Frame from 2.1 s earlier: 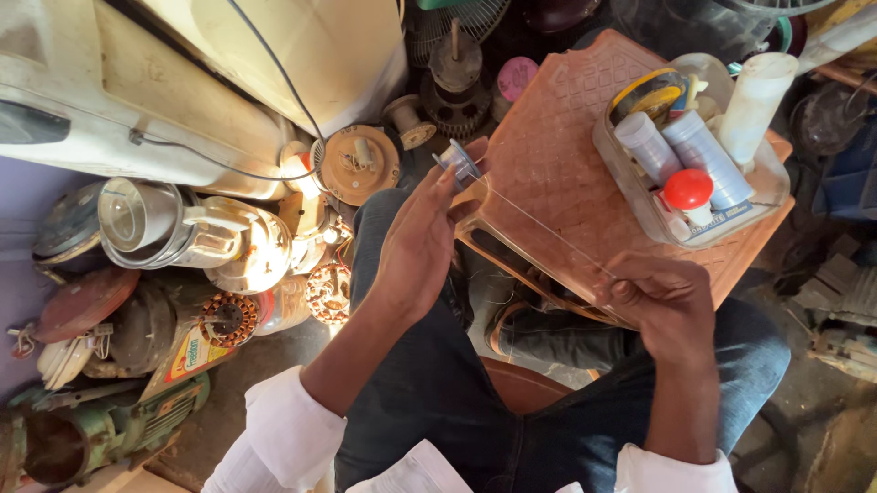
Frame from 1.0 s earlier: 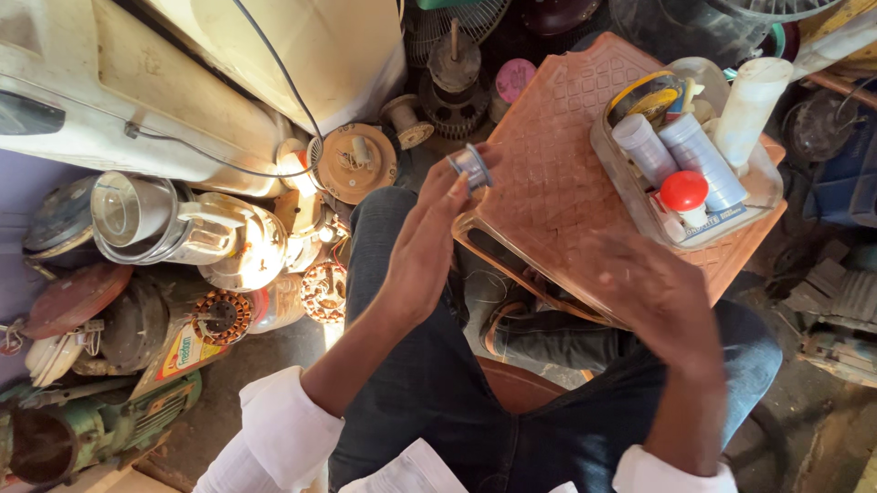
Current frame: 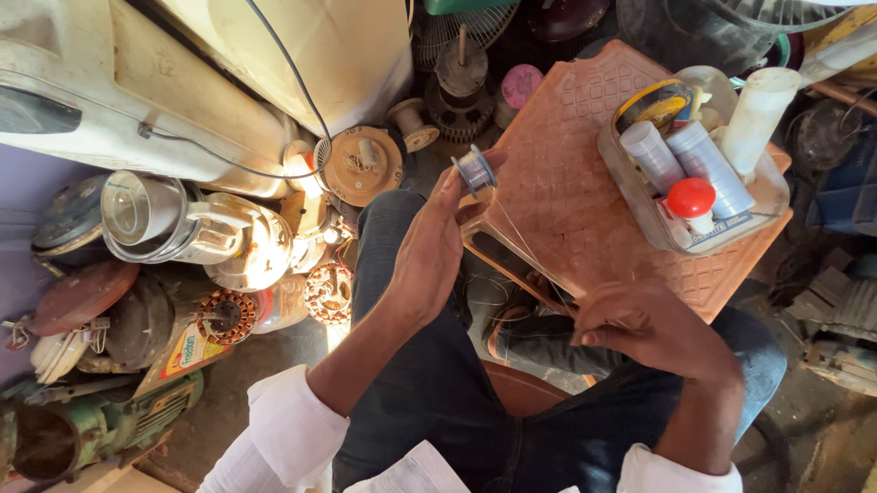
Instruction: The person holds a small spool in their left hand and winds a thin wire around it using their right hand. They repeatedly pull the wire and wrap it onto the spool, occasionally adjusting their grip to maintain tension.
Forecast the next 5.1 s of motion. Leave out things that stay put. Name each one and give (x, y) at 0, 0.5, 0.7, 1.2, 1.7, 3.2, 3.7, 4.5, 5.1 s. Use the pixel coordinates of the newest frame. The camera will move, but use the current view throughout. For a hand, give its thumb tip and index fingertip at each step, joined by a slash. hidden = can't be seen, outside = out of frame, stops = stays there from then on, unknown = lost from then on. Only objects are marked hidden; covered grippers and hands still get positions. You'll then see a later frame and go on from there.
small blue wire spool: (474, 171) (496, 186) (534, 212) (488, 175) (465, 169) (477, 179) (462, 170) (523, 212) (483, 182)
left hand: (445, 181)/(494, 156) (486, 203)/(516, 178) (529, 240)/(556, 208) (475, 190)/(507, 166) (445, 182)/(488, 153) (461, 192)/(500, 163) (448, 183)/(489, 154) (517, 233)/(551, 211) (466, 193)/(504, 170)
right hand: (584, 341)/(581, 332) (571, 288)/(580, 236) (538, 279)/(542, 253) (557, 313)/(553, 306) (609, 332)/(605, 322) (564, 319)/(568, 309) (584, 335)/(585, 316) (531, 269)/(535, 264) (579, 327)/(590, 329)

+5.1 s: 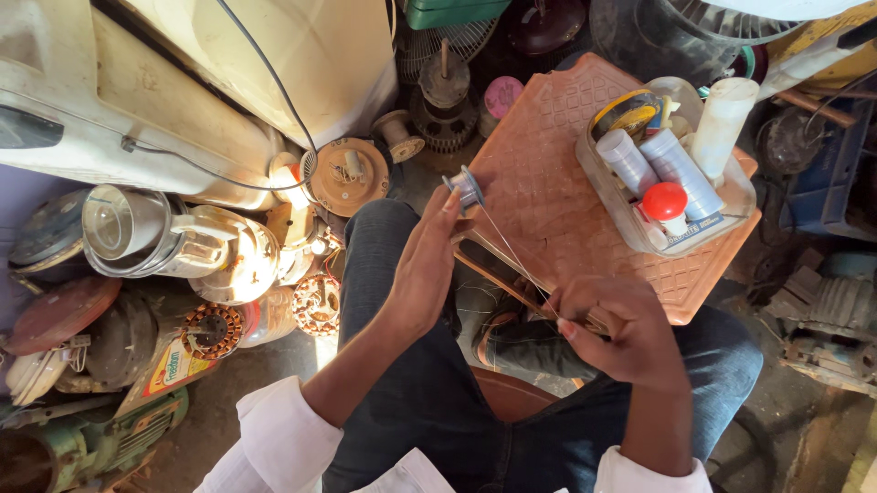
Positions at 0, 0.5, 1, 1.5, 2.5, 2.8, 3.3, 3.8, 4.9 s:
small blue wire spool: (465, 189) (449, 181) (452, 181) (443, 173) (499, 211) (479, 190) (460, 177) (448, 172) (500, 205)
thin silver wire: (513, 252) (536, 280) (579, 296) (596, 295) (510, 255) (520, 248) (496, 267) (509, 267) hidden
left hand: (449, 199)/(485, 176) (433, 188)/(472, 167) (431, 186)/(472, 166) (421, 183)/(460, 156) (503, 237)/(522, 203) (474, 218)/(498, 185) (454, 206)/(482, 168) (443, 195)/(469, 160) (496, 231)/(522, 201)
right hand: (562, 326)/(572, 328) (655, 422)/(659, 413) (776, 477)/(761, 463) outside (519, 277)/(508, 270) (537, 299)/(534, 298) (521, 372)/(521, 365) (548, 352)/(545, 344) (512, 283)/(522, 232)

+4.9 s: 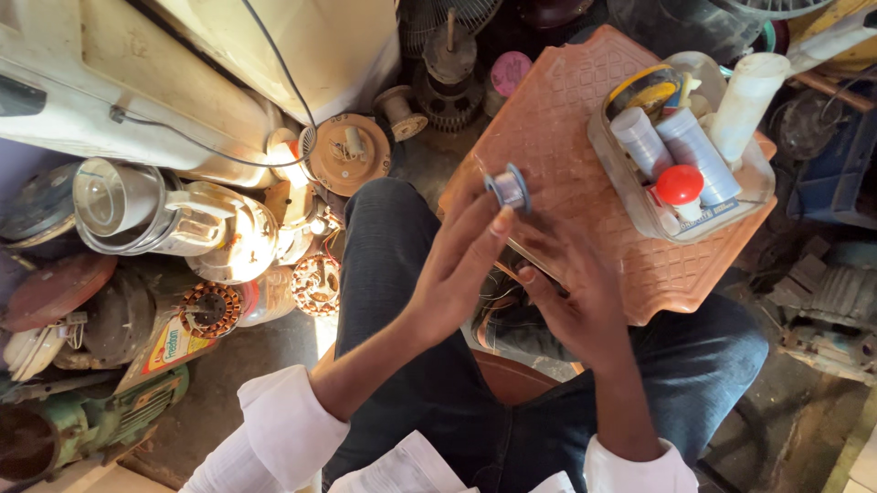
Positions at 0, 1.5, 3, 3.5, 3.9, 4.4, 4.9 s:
small blue wire spool: (508, 189) (471, 169) (533, 218) (541, 212) (536, 210) (531, 210) (528, 214)
thin silver wire: hidden hidden hidden (551, 253) (534, 269) (536, 276) (573, 278)
left hand: (504, 216)/(531, 185) (477, 196)/(502, 163) (535, 242)/(545, 233) (535, 243)/(542, 219) (534, 247)/(543, 215) (538, 247)/(539, 219) (534, 245)/(533, 220)
right hand: (518, 270)/(529, 217) (540, 316)/(541, 292) (545, 274)/(552, 259) (545, 277)/(553, 269) (529, 297)/(537, 284) (533, 312)/(538, 300) (598, 353)/(594, 351)

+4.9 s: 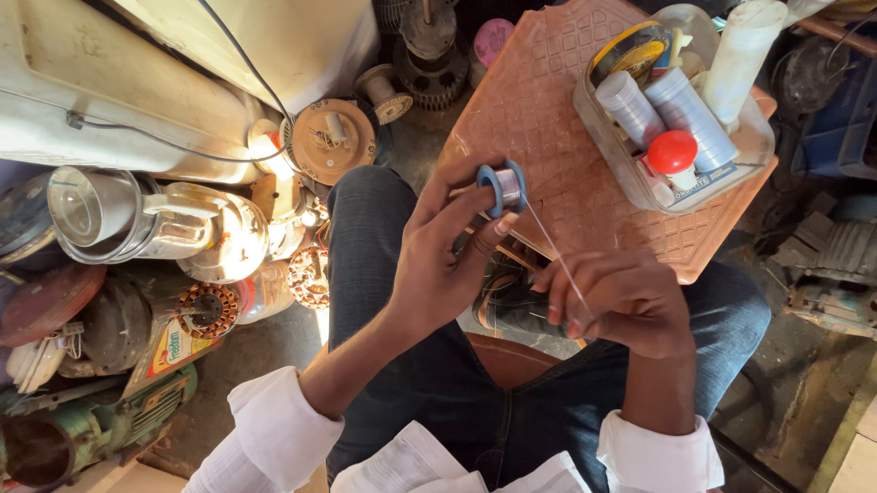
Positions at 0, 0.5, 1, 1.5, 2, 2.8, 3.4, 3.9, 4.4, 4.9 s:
small blue wire spool: (503, 189) (497, 183) (498, 180) (507, 209) (532, 216) (543, 247) (548, 248) (522, 223) (514, 214) (493, 198)
thin silver wire: (555, 253) (531, 252) (514, 243) (515, 256) hidden hidden hidden (537, 244) (543, 235) (509, 232)
left hand: (511, 222)/(508, 195) (506, 216)/(504, 185) (488, 203)/(506, 181) (485, 205)/(511, 214) (533, 241)/(534, 237) (531, 239)/(553, 247) (555, 283)/(546, 261) (511, 255)/(518, 231) (496, 248)/(509, 229) (504, 235)/(492, 213)
right hand: (584, 331)/(580, 328) (545, 326)/(549, 319) (514, 303)/(519, 291) (512, 294)/(518, 281) (502, 296)/(502, 282) (565, 229)/(564, 229) (581, 226)/(586, 231) (545, 249)/(544, 243) (565, 249)/(559, 243) (521, 257)/(513, 246)

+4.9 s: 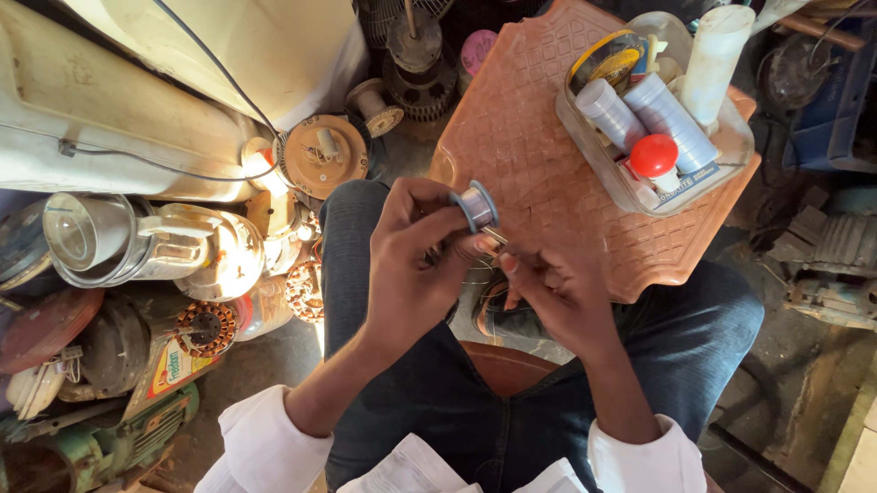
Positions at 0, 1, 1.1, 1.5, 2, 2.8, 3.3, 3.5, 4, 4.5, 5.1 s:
small blue wire spool: (476, 207) (537, 266) (529, 261) (488, 215) (498, 233) (553, 291) (523, 258) (499, 227) (519, 251) (557, 300) (499, 227)
thin silver wire: (495, 238) (507, 245) (508, 245) (514, 248) (532, 251) (560, 254) (537, 256) (527, 257) (549, 254) (568, 252) (512, 266)
left hand: (488, 242)/(475, 221) (543, 304)/(531, 280) (538, 300)/(526, 273) (503, 247)/(486, 226) (489, 248)/(511, 250) (542, 331)/(548, 305) (513, 293)/(524, 269) (495, 258)/(499, 240) (518, 283)/(526, 264) (552, 339)/(551, 313) (511, 261)/(498, 237)
right hand: (508, 263)/(500, 252) (558, 244)/(564, 243) (556, 248)/(565, 248) (527, 267)/(527, 267) (500, 268)/(495, 267) (573, 239)/(578, 242) (553, 264)/(565, 260) (545, 269)/(554, 263) (516, 266)/(509, 249) (583, 233)/(591, 231) (512, 284)/(517, 279)

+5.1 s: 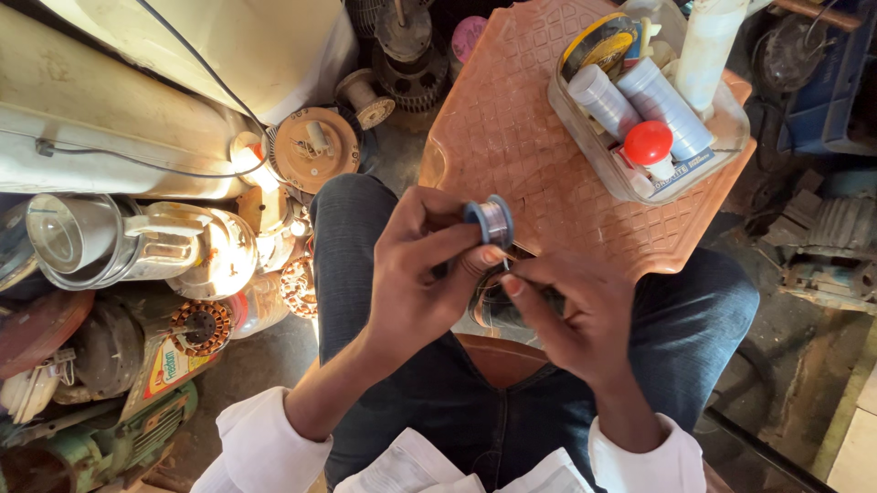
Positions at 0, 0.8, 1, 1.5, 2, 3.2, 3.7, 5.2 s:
small blue wire spool: (491, 222) (555, 288) (542, 276) (474, 220) (567, 315) (554, 292) (527, 253) (498, 233)
thin silver wire: (506, 262) (567, 244) (544, 249) (485, 262) (549, 269) hidden hidden hidden
left hand: (504, 257)/(491, 232) (549, 324)/(547, 304) (527, 312)/(538, 292) (487, 252)/(476, 231) (563, 364)/(557, 330) (553, 318)/(546, 300) (538, 279)/(516, 267) (501, 253)/(480, 256)
right hand: (506, 280)/(511, 274) (581, 223)/(583, 225) (569, 252)/(579, 253) (496, 285)/(497, 279) (557, 225)/(553, 227) (560, 218)/(556, 219) (562, 242)/(571, 240) (515, 276)/(522, 273)

